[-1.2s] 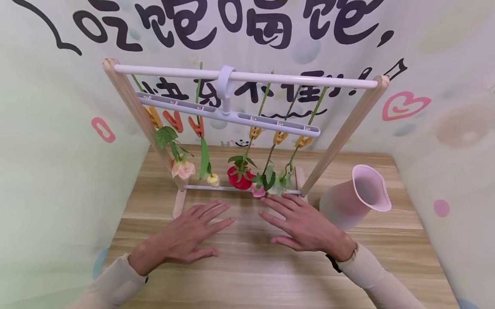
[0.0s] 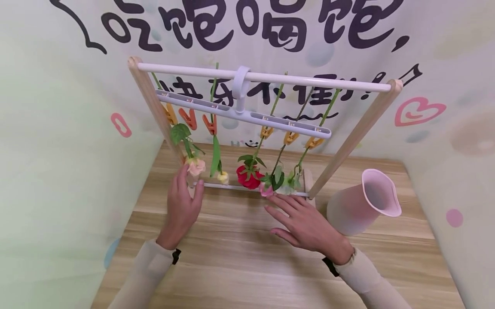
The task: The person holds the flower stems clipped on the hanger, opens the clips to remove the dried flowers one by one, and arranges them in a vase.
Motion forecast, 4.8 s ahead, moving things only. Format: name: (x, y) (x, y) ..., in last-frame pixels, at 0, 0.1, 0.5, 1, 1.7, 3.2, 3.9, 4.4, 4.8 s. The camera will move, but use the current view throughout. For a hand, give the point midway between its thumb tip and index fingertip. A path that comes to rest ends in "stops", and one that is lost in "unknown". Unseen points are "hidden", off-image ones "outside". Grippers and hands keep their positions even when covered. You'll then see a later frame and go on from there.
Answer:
peach rose with leafy stem: (183, 136) (183, 136) (183, 136) (182, 137) (183, 136) (191, 145) (193, 149) stops
left hand: (195, 173) (194, 168) (192, 156) (193, 150) (192, 147) (200, 162) (203, 166) (205, 170) (206, 171)
right hand: (267, 219) (267, 219) (266, 216) (263, 212) (259, 204) (235, 165) (218, 156) (204, 149) (191, 137)

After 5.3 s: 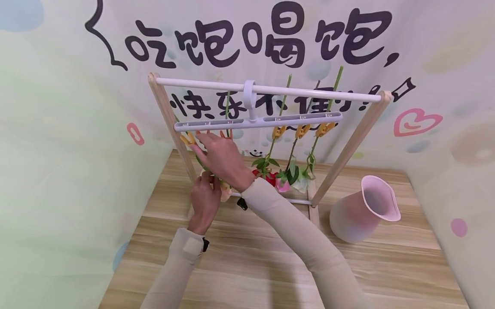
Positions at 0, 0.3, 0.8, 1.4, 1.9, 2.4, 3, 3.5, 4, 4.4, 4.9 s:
peach rose with leafy stem: (201, 163) (204, 170) (204, 173) (206, 177) (201, 176) (203, 185) (209, 198) (209, 201) (208, 204) (206, 210) (207, 215)
yellow clip: (189, 140) (188, 140) (186, 141) (185, 142) (186, 143) (184, 147) (185, 145) (174, 150) stops
left hand: (214, 176) (213, 177) (210, 179) (210, 180) (208, 181) (207, 189) (203, 208) (201, 210) (198, 215) (195, 219) (195, 221)
right hand: (193, 140) (188, 139) (184, 139) (187, 137) (187, 140) (187, 145) (186, 147) (190, 155) (213, 168) (225, 178) (236, 192)

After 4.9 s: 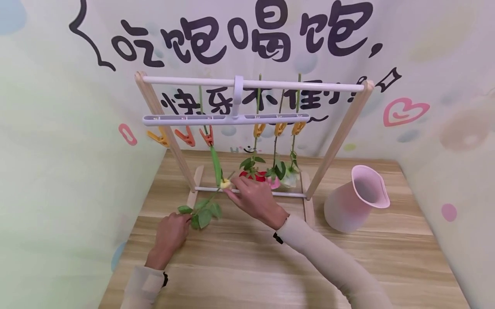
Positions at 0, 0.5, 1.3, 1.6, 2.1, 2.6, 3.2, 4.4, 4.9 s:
peach rose with leafy stem: (202, 212) (205, 213) (205, 216) (207, 217) (215, 223) (219, 221) (226, 220) (237, 217) (244, 216)
left hand: (190, 219) (192, 219) (192, 221) (193, 222) (200, 225) (205, 222) (214, 220) (209, 184) (222, 184)
right hand: (229, 188) (233, 203) (228, 206) (226, 206) (223, 217) (226, 221) (232, 221) (245, 218) (252, 217)

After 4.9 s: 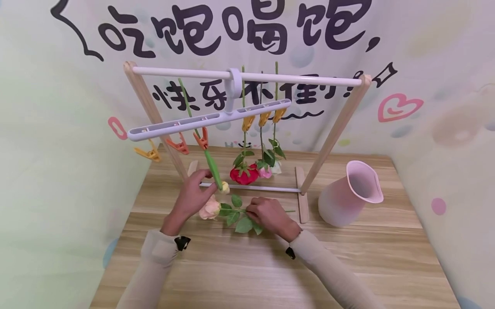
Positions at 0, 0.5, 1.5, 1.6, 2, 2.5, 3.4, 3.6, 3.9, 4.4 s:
peach rose with leafy stem: (239, 212) (245, 211) (261, 207) (262, 206) (266, 199) (273, 178) (288, 143) (294, 136) (306, 129) (325, 131)
right hand: (247, 213) (252, 213) (268, 209) (268, 208) (273, 202) (280, 185) (299, 152) (304, 145) (315, 139) (332, 143)

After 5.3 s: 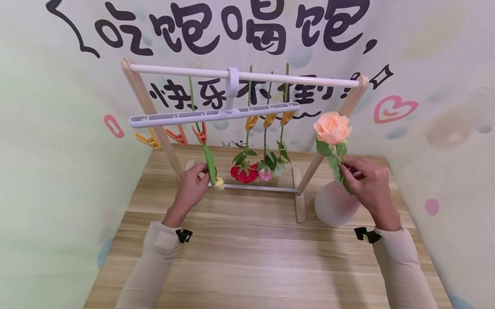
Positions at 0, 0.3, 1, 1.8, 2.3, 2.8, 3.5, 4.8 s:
peach rose with leafy stem: (337, 157) (341, 160) (346, 166) (359, 172) stops
right hand: (340, 166) (345, 170) (349, 181) (358, 171) (316, 157) (251, 149) (208, 136) (201, 135)

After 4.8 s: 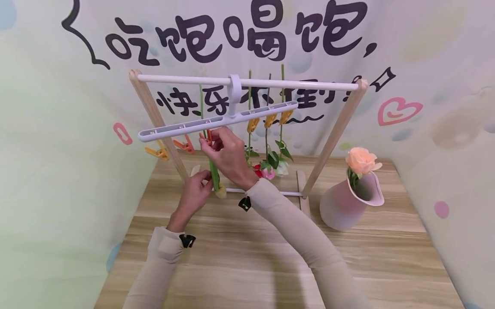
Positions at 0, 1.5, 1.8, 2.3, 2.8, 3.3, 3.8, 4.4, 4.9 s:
yellow tulip: (212, 163) (215, 192) (216, 195) (216, 198) (217, 200) (220, 204) (222, 208) (227, 210) (231, 213)
left hand: (215, 179) (210, 210) (208, 214) (207, 218) (207, 219) (210, 220) (211, 221) (214, 222) (217, 223)
right hand: (205, 140) (217, 153) (228, 166) (239, 182) (243, 192) (247, 197) (245, 201) (242, 205) (237, 209)

